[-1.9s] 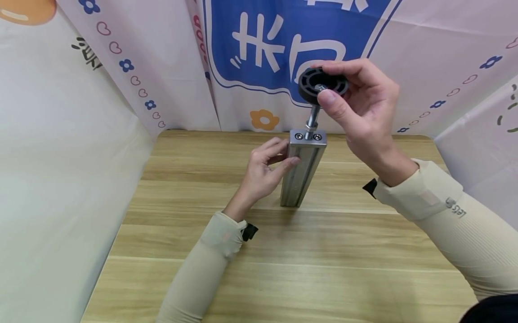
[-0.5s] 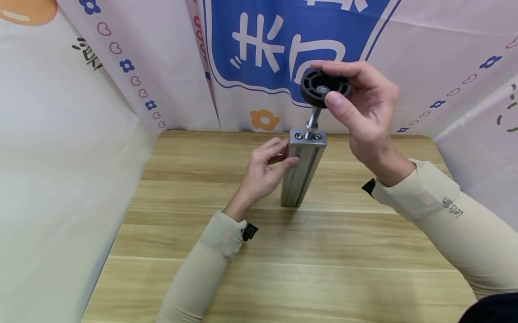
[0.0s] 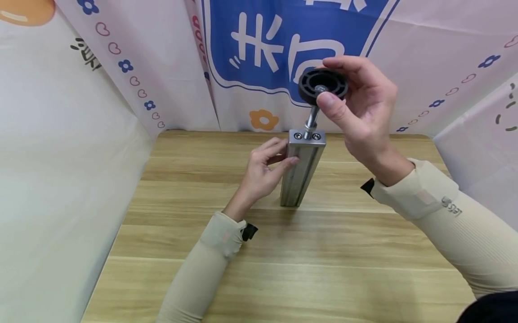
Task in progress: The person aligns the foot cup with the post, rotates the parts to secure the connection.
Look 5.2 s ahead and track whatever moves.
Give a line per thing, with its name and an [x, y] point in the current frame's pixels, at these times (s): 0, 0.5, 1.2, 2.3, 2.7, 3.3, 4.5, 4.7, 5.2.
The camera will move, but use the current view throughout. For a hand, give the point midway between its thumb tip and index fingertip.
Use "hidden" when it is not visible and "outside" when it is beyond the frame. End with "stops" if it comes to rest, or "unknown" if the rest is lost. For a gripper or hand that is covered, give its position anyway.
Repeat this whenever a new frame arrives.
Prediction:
right hand: [315, 79] [306, 88] [318, 84] [311, 84] [310, 88] [321, 87] [312, 81] [307, 84] [312, 85]

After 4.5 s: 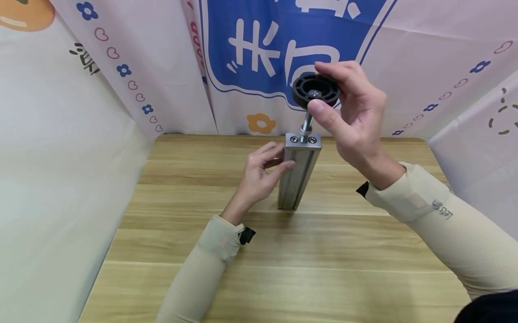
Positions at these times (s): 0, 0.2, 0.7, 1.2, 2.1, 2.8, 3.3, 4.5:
right hand: [306, 86] [302, 88] [307, 90] [316, 92] [301, 98] [310, 85] [304, 86] [317, 89]

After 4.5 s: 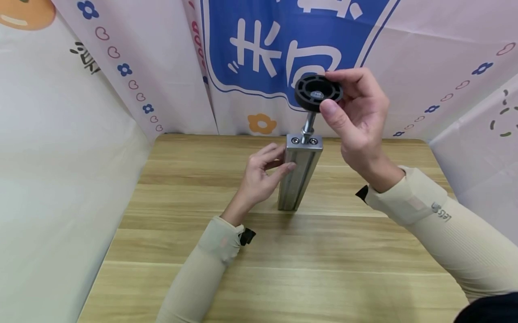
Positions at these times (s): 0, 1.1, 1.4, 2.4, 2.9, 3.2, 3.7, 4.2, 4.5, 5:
right hand: [319, 90] [306, 89] [305, 90] [311, 85] [306, 94] [309, 90] [320, 94] [316, 91] [307, 89] [317, 90]

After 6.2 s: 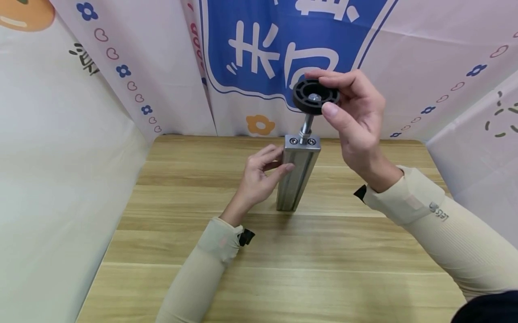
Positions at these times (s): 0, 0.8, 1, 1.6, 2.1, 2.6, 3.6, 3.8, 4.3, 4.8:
right hand: [317, 94] [304, 93] [301, 95] [316, 94] [313, 87] [303, 94] [316, 94] [314, 93] [303, 95] [320, 94]

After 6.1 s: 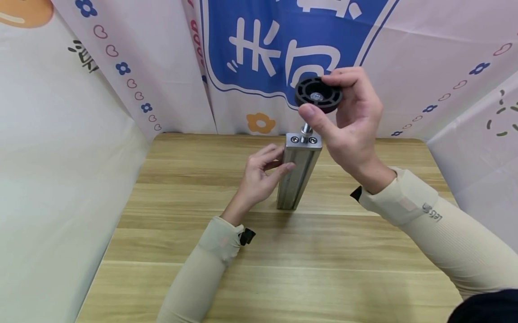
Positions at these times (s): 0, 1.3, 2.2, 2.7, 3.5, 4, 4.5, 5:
right hand: [305, 94] [310, 90] [322, 92] [317, 91] [315, 92] [314, 91] [307, 97] [320, 95]

